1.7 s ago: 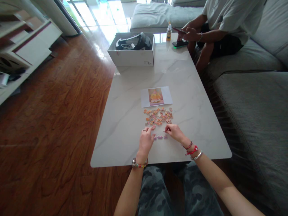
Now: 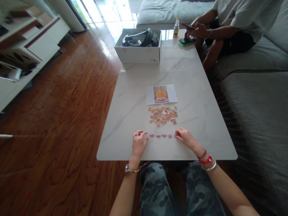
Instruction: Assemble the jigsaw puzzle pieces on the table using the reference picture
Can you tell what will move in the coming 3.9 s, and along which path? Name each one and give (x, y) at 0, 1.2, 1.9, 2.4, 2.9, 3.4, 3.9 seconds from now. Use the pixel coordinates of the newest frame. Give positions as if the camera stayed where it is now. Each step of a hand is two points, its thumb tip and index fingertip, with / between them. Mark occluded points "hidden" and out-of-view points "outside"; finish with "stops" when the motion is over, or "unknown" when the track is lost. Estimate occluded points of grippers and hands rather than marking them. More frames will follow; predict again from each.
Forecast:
purple puzzle piece: (176, 135) (174, 135) (174, 135) (176, 137) (174, 135) (167, 135) (170, 135)
left hand: (148, 138)/(148, 133) (154, 111)/(153, 104) (155, 113)/(154, 107) (161, 141)/(162, 135) (164, 137)/(164, 133) stops
right hand: (176, 136)/(176, 136) (172, 106)/(170, 104) (175, 107)/(172, 106) (176, 140)/(174, 134) (173, 135)/(173, 133) (167, 137)/(166, 135) (168, 136)/(166, 133)

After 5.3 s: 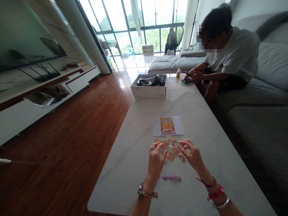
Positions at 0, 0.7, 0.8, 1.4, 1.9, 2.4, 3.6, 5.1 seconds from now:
left hand: (165, 152)/(165, 145) (164, 152)/(164, 146) (164, 152)/(164, 146) (164, 153)/(163, 146) (169, 178)/(170, 172) (171, 181)/(172, 176) stops
right hand: (181, 147)/(179, 144) (179, 148)/(177, 146) (179, 148)/(177, 146) (179, 149)/(177, 147) (180, 169)/(178, 165) (176, 180)/(174, 174) (177, 180)/(174, 176) (177, 180)/(177, 181)

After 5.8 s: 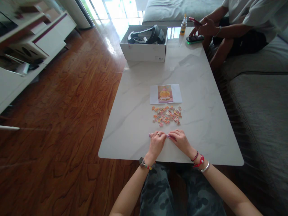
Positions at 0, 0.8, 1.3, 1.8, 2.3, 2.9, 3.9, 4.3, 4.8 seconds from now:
left hand: (166, 137)/(167, 138) (166, 142)/(170, 137) (167, 144)/(171, 137) (166, 143)/(171, 137) (152, 140)/(156, 136) (161, 138)/(163, 134) (169, 138)/(170, 136) (168, 138)/(169, 136) (168, 138)/(168, 136)
right hand: (170, 137)/(168, 136) (174, 140)/(171, 133) (176, 136)/(175, 134) (175, 136)/(173, 133) (165, 133)/(165, 131) (170, 134)/(171, 134) (173, 138)/(172, 137) stops

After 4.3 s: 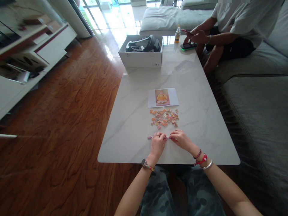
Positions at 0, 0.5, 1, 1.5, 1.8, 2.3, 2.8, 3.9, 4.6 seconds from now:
left hand: (166, 140)/(167, 138) (166, 140)/(166, 138) (165, 146)/(169, 139) (166, 147)/(169, 139) (166, 147)/(169, 139) (160, 143)/(162, 135) (161, 140)/(162, 138) stops
right hand: (171, 139)/(169, 140) (170, 139)/(168, 140) (172, 142)/(167, 140) (175, 139)/(173, 138) (174, 139)/(174, 138) (170, 140)/(173, 141) (167, 139)/(169, 139) (167, 139)/(164, 135) (169, 138)/(166, 135)

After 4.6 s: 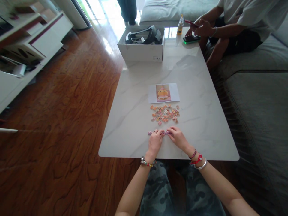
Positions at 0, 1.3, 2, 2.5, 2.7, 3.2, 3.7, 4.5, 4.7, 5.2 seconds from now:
purple puzzle piece: (166, 133) (163, 129) (159, 127) stops
left hand: (163, 135)/(164, 132) (161, 131)/(163, 129) (157, 129)/(160, 128) (156, 111)/(152, 109) (156, 105)/(153, 103) (157, 107)/(154, 101) (157, 110)/(155, 104) (152, 117)/(151, 112) (149, 127)/(149, 124) (149, 132)/(150, 130)
right hand: (169, 134)/(166, 131) (167, 129)/(164, 127) (171, 127)/(168, 125) (169, 110)/(168, 103) (169, 106)/(167, 101) (170, 105)/(168, 101) (172, 107)/(169, 103) (174, 110)/(173, 107) (173, 111)/(172, 108) (171, 112)/(169, 109)

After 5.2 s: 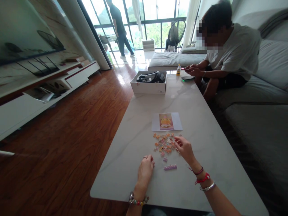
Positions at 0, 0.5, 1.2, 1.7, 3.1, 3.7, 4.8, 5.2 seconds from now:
purple puzzle piece: (153, 165) (163, 169) (167, 171) (162, 168) (163, 166) (171, 163) hidden hidden
left hand: (152, 164)/(153, 162) (164, 171)/(164, 173) (167, 173)/(168, 173) (160, 169)/(162, 168) (161, 166)/(162, 164) (174, 165)/(175, 163) (167, 167)/(170, 166) (168, 168)/(170, 167)
right hand: (175, 141)/(173, 138) (166, 172)/(164, 167) (170, 173)/(170, 173) (176, 168)/(174, 161) (175, 168)/(173, 167) (177, 164)/(175, 160) (179, 166)/(176, 162) (180, 166)/(173, 160)

